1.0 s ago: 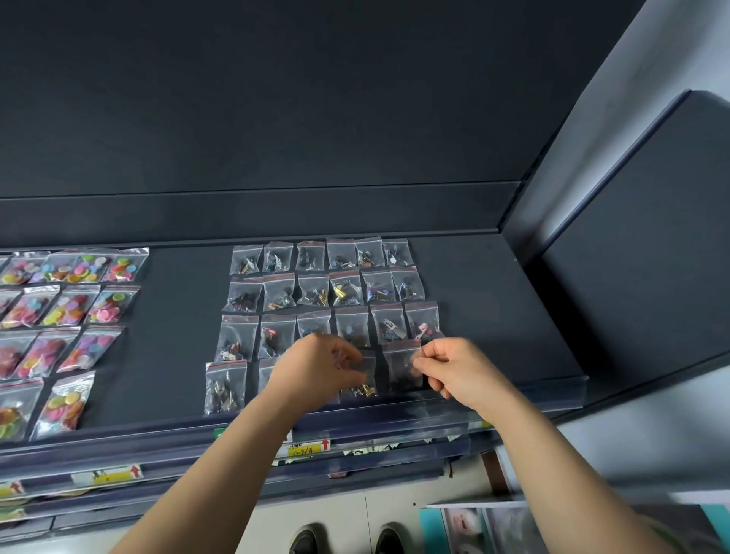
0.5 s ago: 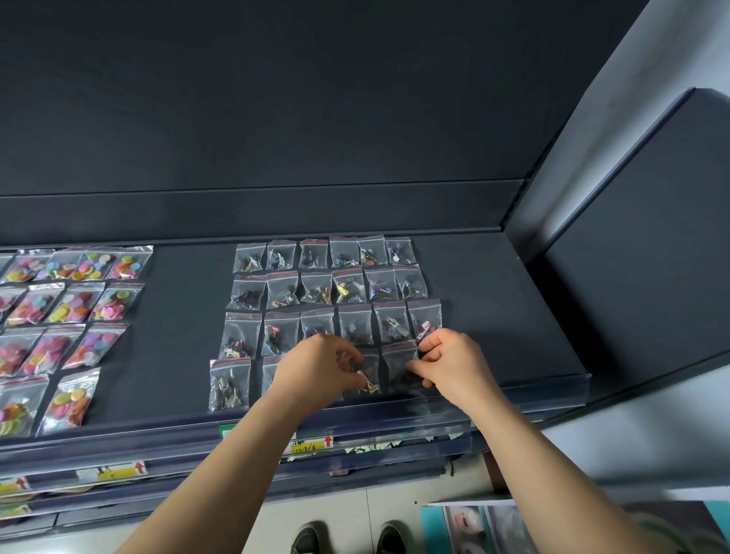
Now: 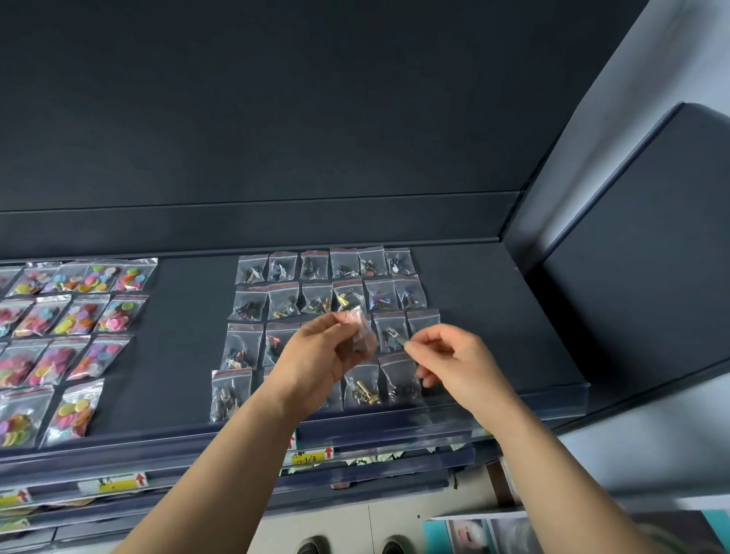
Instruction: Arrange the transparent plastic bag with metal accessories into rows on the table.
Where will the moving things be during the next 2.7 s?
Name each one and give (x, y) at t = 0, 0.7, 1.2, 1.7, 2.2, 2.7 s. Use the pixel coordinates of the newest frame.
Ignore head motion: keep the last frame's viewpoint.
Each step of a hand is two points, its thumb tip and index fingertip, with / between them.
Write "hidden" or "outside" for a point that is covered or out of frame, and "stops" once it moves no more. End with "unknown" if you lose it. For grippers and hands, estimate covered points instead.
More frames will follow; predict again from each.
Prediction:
small clear zip bag with pinkish metal accessories: (358, 331) (417, 332) (431, 341) (446, 368) (439, 376) (435, 375)
left hand: (356, 326)/(368, 326) (407, 350)/(403, 333) (420, 354)/(417, 345) (410, 373)/(406, 349) (408, 378)/(402, 351) (415, 386)/(414, 354)
right hand: (407, 347)/(411, 347) (421, 344)/(423, 340) (440, 353)/(437, 350) (455, 368)/(457, 359) (450, 369)/(453, 360) (444, 377)/(440, 368)

